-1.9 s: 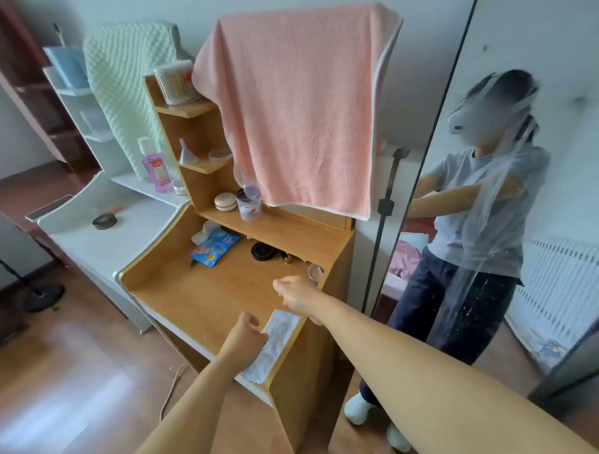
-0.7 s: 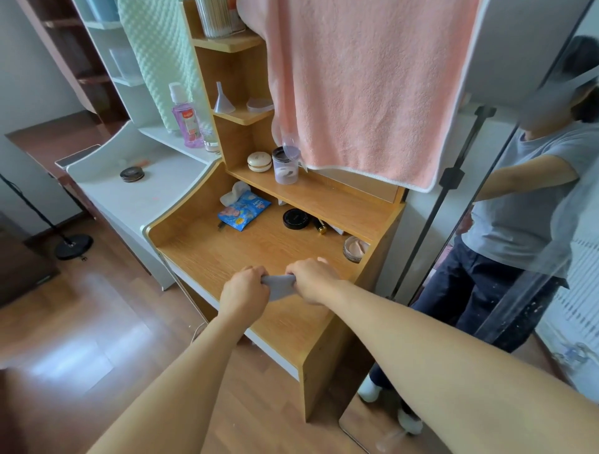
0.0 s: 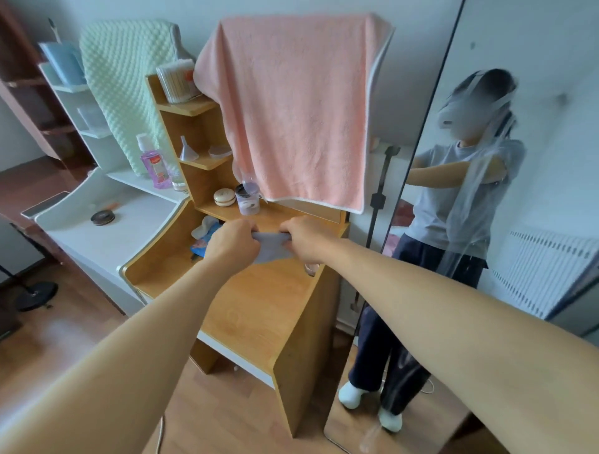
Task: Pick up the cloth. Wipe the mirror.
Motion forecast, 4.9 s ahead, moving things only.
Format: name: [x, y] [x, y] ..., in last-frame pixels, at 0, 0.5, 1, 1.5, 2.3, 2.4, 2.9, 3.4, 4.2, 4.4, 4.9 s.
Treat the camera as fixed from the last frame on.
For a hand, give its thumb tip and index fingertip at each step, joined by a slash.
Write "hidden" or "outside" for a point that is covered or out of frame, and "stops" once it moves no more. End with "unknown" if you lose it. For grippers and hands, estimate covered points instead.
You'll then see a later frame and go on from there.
light blue-grey cloth: [271, 246] [391, 163] [549, 123] outside outside outside outside outside outside outside outside
left hand: [245, 239]/[252, 240] [360, 144]/[373, 148] [501, 93]/[526, 94] outside outside outside outside [459, 0]/outside [457, 10]/outside [454, 11]/outside [450, 28]/outside
right hand: [296, 242]/[290, 247] [422, 161]/[405, 165] outside/[582, 132] outside outside outside outside outside outside [494, 18]/[491, 2] outside

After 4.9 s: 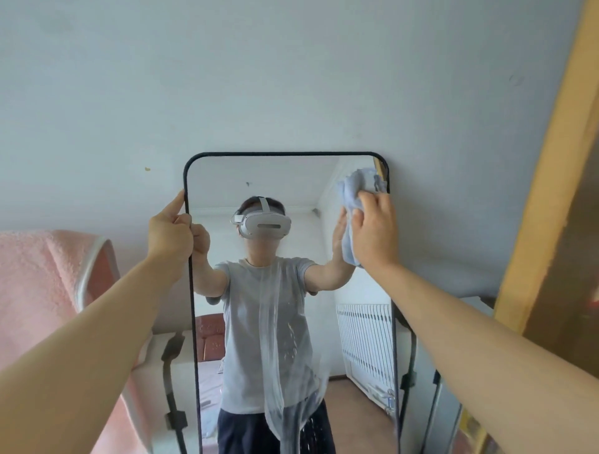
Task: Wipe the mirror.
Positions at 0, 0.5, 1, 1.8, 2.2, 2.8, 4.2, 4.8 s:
light blue-grey cloth: [358, 201] [347, 226] [205, 241] [358, 242] [381, 261] [240, 263] [381, 295] [248, 310]
left hand: [181, 226]/[182, 191] [183, 243]/[185, 210] [191, 252]/[191, 223] [186, 247]/[185, 224] [187, 258]/[197, 233] [189, 266]/[191, 253] [190, 283]/[203, 293] [190, 307]/[209, 316]
right hand: [360, 209]/[358, 203] [347, 235]/[347, 223] [212, 273]/[206, 262] [360, 251]/[356, 248] [383, 273]/[381, 261] [238, 294]/[231, 279] [378, 315]/[377, 308] [240, 336]/[240, 325]

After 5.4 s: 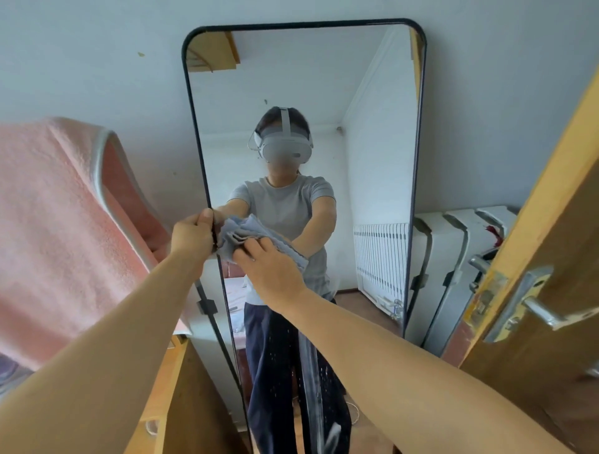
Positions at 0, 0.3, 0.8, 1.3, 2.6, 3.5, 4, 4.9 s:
light blue-grey cloth: [256, 238] [306, 221] [405, 229] [323, 240] [394, 244] [329, 264] [261, 292] [388, 279]
left hand: [207, 210]/[225, 220] [206, 208]/[219, 217] [207, 215]/[214, 218] [207, 218]/[217, 222] [207, 219]/[212, 221] [216, 265]/[218, 270] [220, 264]/[227, 281] [218, 267]/[219, 276]
right hand: [251, 265]/[243, 258] [303, 247]/[299, 238] [401, 245]/[400, 237] [312, 267]/[314, 258] [392, 260]/[392, 247] [317, 282]/[320, 271] [243, 330]/[228, 314] [391, 305]/[386, 291]

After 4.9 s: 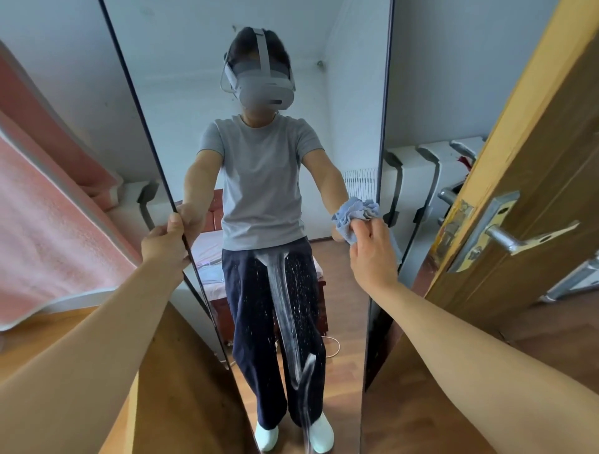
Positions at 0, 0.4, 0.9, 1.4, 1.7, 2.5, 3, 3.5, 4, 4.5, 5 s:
light blue-grey cloth: [358, 217] [304, 229] [224, 259] [289, 249] [352, 231] [251, 258] [245, 272] [331, 260] [362, 263] [274, 280] [232, 300]
left hand: [175, 213]/[179, 223] [180, 222]/[185, 235] [177, 221]/[188, 232] [175, 221]/[185, 237] [180, 227]/[184, 235] [183, 238]/[192, 243] [180, 237]/[190, 245] [179, 238]/[186, 248] [185, 248]/[188, 255] [187, 249]/[191, 255] [183, 248]/[197, 263]
right hand: [360, 243]/[355, 229] [305, 251]/[298, 241] [205, 294]/[190, 278] [279, 278]/[264, 265] [354, 252]/[349, 242] [238, 283]/[230, 264] [231, 304]/[222, 293] [325, 286]/[314, 274] [361, 280]/[352, 271] [262, 301]/[255, 289] [210, 332]/[203, 321]

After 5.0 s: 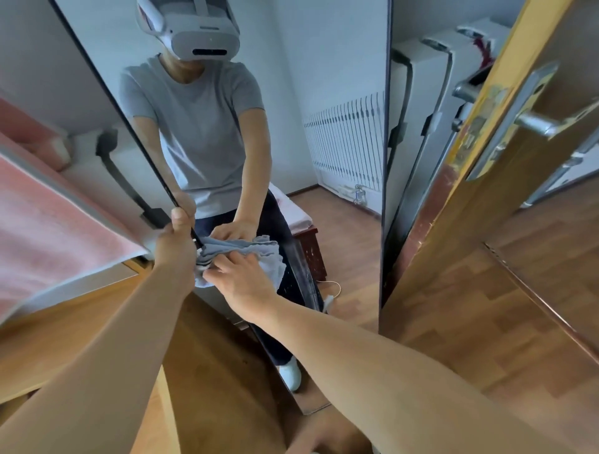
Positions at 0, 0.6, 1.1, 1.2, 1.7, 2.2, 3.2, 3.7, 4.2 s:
light blue-grey cloth: [241, 256] [342, 218] [372, 210] [370, 210] [304, 237] [249, 266] [327, 239] [374, 227] [324, 254]
left hand: [172, 206]/[192, 223] [179, 215]/[191, 229] [187, 224]/[195, 236] [188, 228]/[197, 240] [198, 244]/[209, 249] [196, 240]/[219, 250] [209, 262]/[216, 265] unknown
right hand: [226, 293]/[215, 284] [346, 246]/[329, 236] [378, 228]/[369, 223] [375, 231]/[367, 225] [303, 263]/[298, 249] [237, 292]/[224, 274] [329, 256]/[317, 250] [377, 248]/[375, 231] [323, 268]/[317, 260]

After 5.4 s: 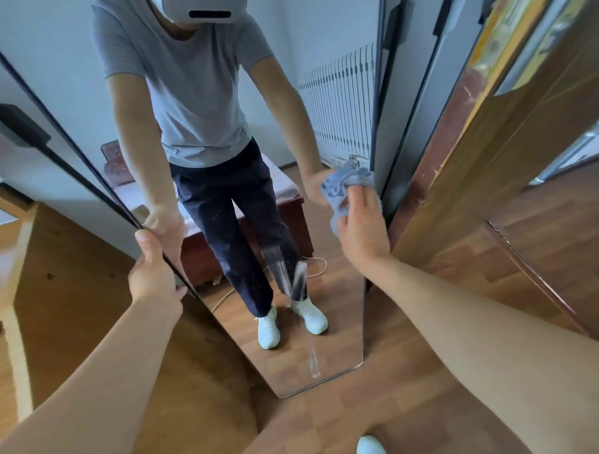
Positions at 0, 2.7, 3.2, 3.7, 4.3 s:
light blue-grey cloth: [348, 190] [355, 237] [324, 230] [242, 269] [215, 284]
right hand: [348, 213]/[346, 191] [359, 260]/[352, 248] [328, 253]/[319, 238] [252, 286]/[235, 275] [223, 307]/[206, 298]

